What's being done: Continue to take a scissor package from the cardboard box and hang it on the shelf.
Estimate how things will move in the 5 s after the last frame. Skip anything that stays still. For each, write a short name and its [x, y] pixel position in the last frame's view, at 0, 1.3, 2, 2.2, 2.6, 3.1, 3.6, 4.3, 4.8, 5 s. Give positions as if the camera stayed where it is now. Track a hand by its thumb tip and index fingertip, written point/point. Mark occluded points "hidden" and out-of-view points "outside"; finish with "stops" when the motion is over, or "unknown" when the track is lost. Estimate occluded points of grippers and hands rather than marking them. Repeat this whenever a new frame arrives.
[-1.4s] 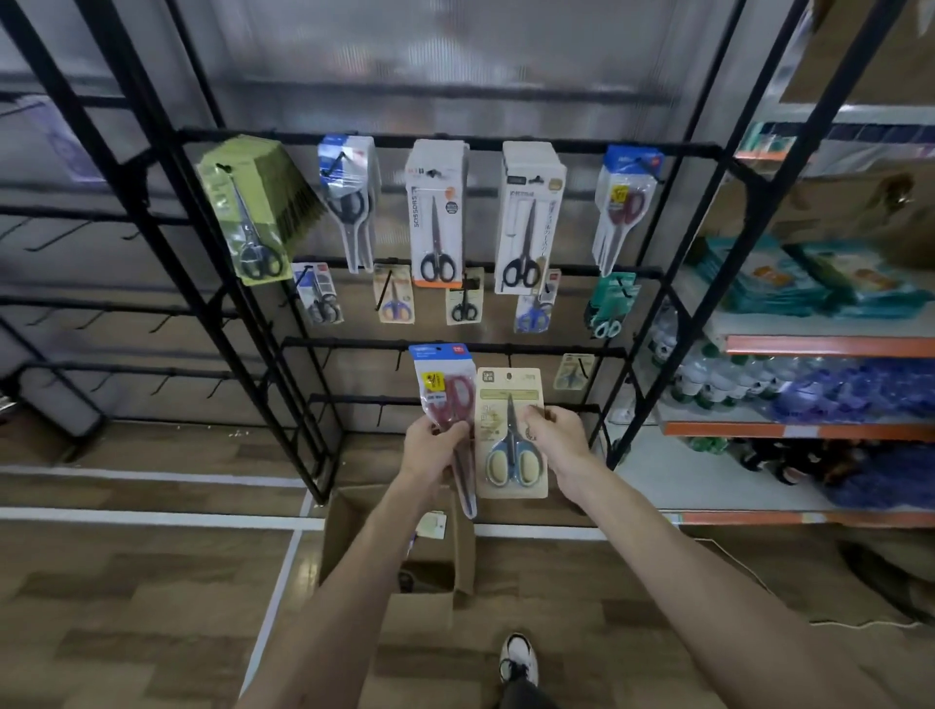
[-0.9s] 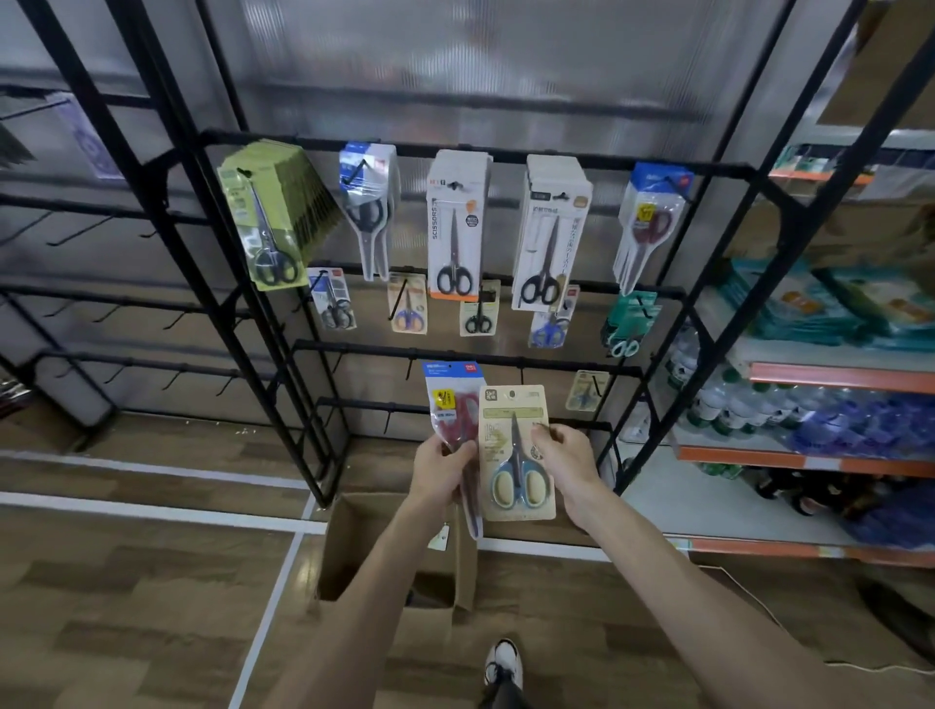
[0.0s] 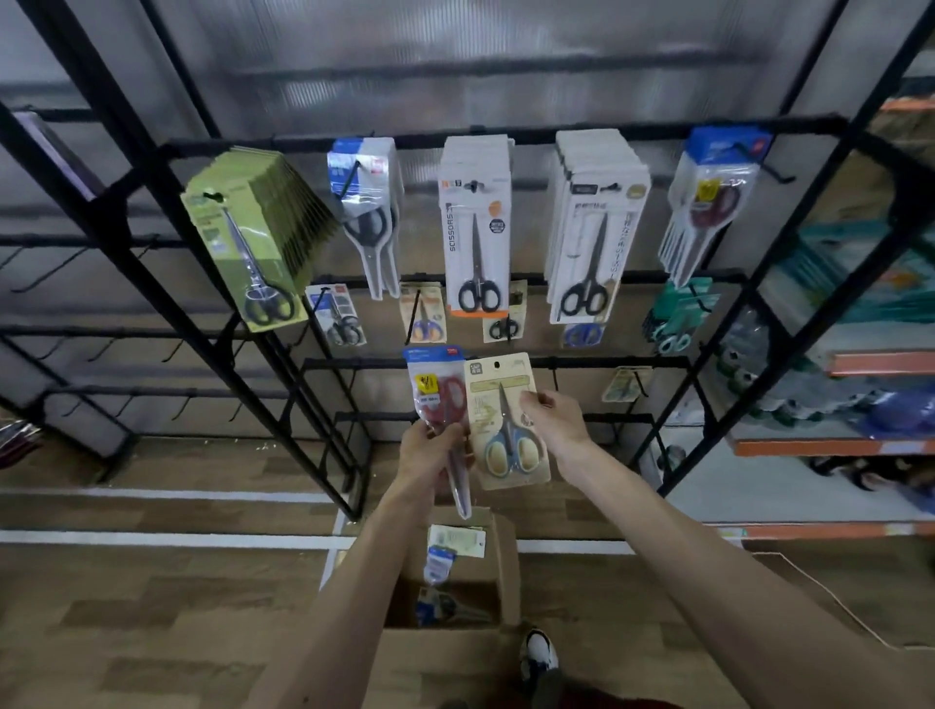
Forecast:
beige package of blue-handled scissors: [507, 420] [682, 478] [657, 424] [645, 427] [630, 397] [629, 391] stops
blue-topped package of red scissors: [441, 409] [577, 441] [592, 391] [585, 398] [597, 404] [621, 392] [743, 297] [754, 248] [722, 208] [718, 202]
left hand: [459, 428]/[459, 423] [601, 472]/[599, 467] [611, 402]/[615, 403] [605, 409]/[610, 406] [617, 413]/[617, 416] [638, 407]/[637, 406] [687, 305]/[691, 296] [685, 260]/[670, 230] [681, 275]/[713, 218] [644, 257]/[666, 211]
right hand: [526, 397]/[518, 406] [716, 460]/[703, 463] [670, 409]/[664, 412] [658, 412]/[655, 412] [649, 392]/[648, 400] [659, 365]/[641, 376] [776, 260]/[768, 254] [801, 189]/[787, 197] [765, 156]/[755, 185] [797, 166]/[806, 182]

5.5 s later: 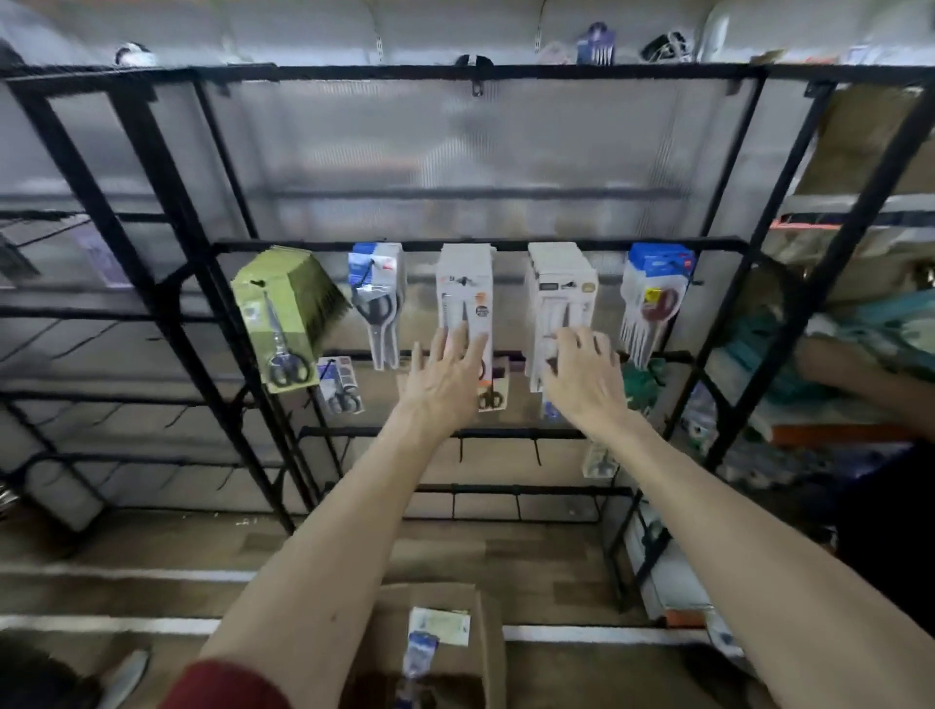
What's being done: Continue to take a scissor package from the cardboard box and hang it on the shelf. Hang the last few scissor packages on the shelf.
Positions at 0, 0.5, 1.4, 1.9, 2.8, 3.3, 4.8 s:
blue-topped package of red scissors: [419, 655] [419, 655] [419, 655] [419, 655] [418, 666] [413, 699] [408, 686]
green package of black scissors: [440, 626] [440, 626] [440, 626] [440, 626] [430, 641] [412, 669] [413, 658]
green package of black scissors: hidden hidden hidden hidden [412, 623] [409, 648] [423, 638]
left hand: [461, 391]/[480, 326] [356, 473]/[364, 397] [375, 610]/[389, 576] [403, 648]/[419, 616] [417, 660]/[405, 630] outside/[398, 675] [405, 668]/[405, 662]
right hand: [546, 358]/[558, 336] [393, 443]/[358, 387] [404, 607]/[417, 568] [433, 649]/[438, 616] [427, 663]/[442, 631] [412, 699]/[418, 688] [409, 694]/[415, 677]

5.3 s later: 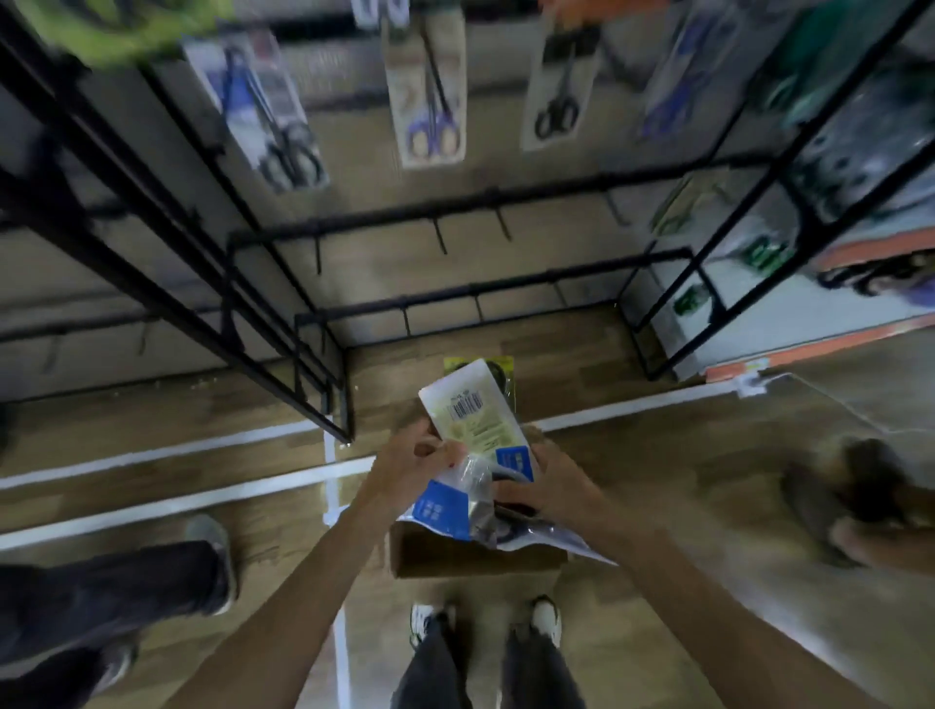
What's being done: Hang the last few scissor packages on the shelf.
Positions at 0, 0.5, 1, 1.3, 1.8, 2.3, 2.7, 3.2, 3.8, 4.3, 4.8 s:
blue and white package of black scissors: [489, 516] [702, 373] outside outside outside outside outside outside outside outside outside
blue-topped package of red scissors: [479, 471] [569, 505] hidden hidden hidden hidden hidden outside outside outside outside
green package of black scissors: [476, 417] [677, 66] outside outside outside outside outside outside outside outside outside
green package of black scissors: [497, 380] outside hidden hidden hidden outside hidden outside outside outside outside
left hand: [467, 449]/[460, 441] [569, 159]/[553, 238] outside outside outside outside outside outside outside outside outside
right hand: [480, 487]/[492, 463] [710, 305]/[671, 245] outside outside outside outside outside outside outside outside outside

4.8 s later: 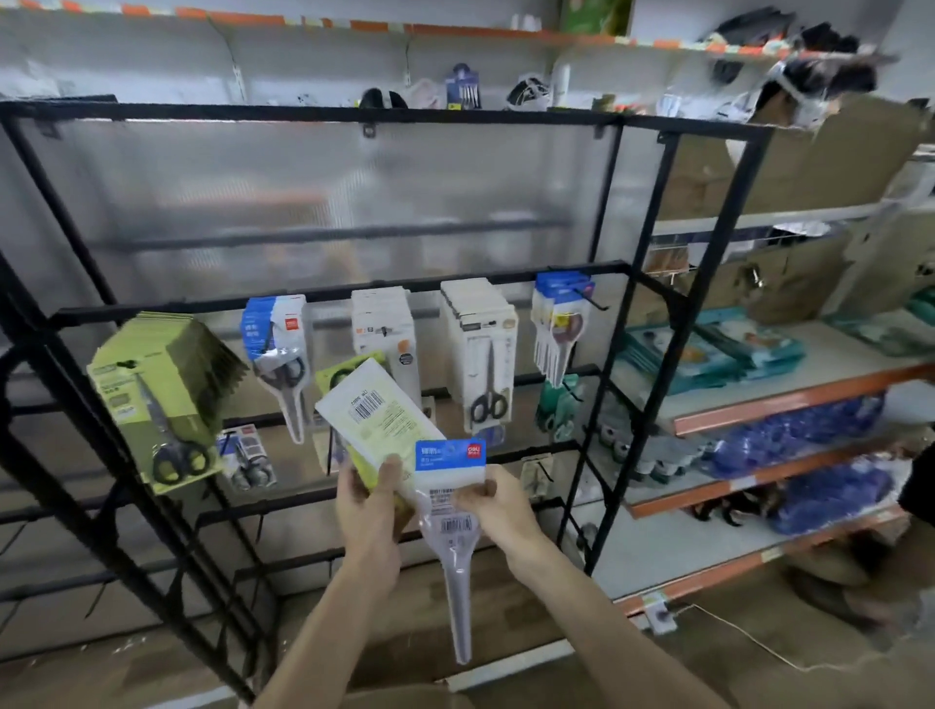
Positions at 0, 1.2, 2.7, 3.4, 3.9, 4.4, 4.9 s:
blue-topped package of red scissors: [451, 515] [610, 422] [569, 322] stops
green package of black scissors: [380, 421] [561, 389] [552, 381] [517, 467] [417, 493] [320, 484] [150, 433]
green package of black scissors: [348, 380] [556, 333] [543, 319] [477, 462] [342, 533] [248, 519] [52, 530]
left hand: [396, 460]/[380, 450] [563, 406]/[557, 396] [556, 389]/[547, 381] [480, 500]/[478, 504] [331, 552]/[329, 566] [237, 541]/[236, 551] [28, 561]/[33, 573]
right hand: [453, 496]/[457, 478] [637, 369]/[633, 381] [586, 342]/[590, 349] [556, 416]/[530, 462] [430, 494]/[441, 477] [330, 484]/[330, 474] [158, 434]/[162, 424]

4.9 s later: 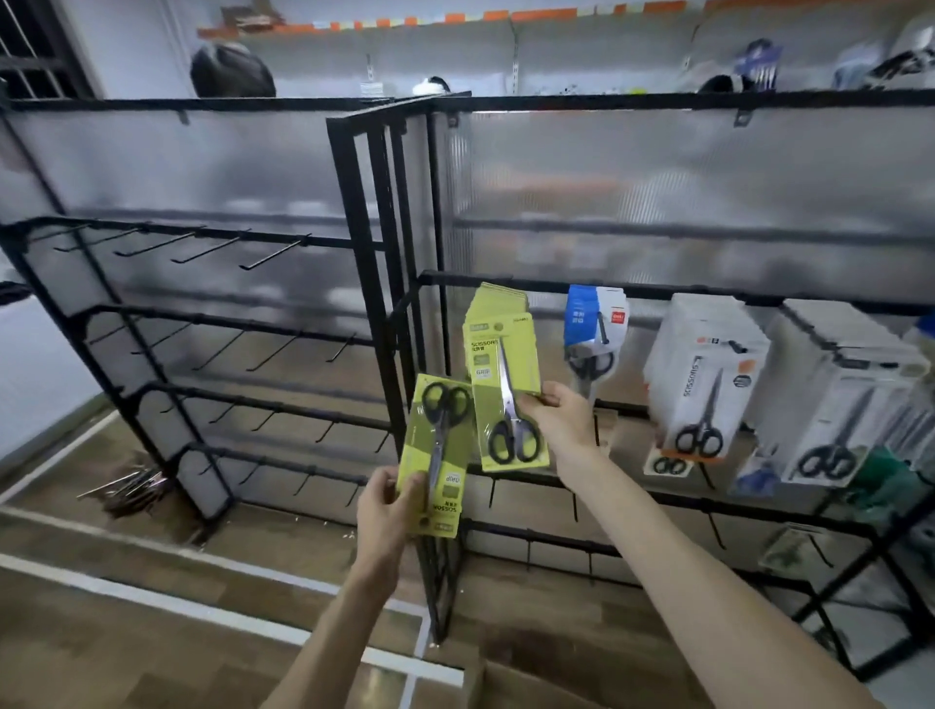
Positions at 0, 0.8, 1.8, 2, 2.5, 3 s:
green package of black scissors: [505, 395] [493, 381] [475, 364] hidden hidden hidden
green package of black scissors: [435, 455] [427, 426] [510, 400] [490, 393] stops
left hand: [422, 474]/[420, 484] [409, 445]/[407, 452] [447, 390]/[448, 355] [441, 395]/[444, 363] [432, 409]/[435, 379] [437, 422]/[438, 392]
right hand: [518, 398]/[521, 390] [508, 390]/[523, 386] [532, 375]/[535, 375] [512, 369]/[516, 369] [519, 365]/[521, 373] [524, 406]/[528, 415]

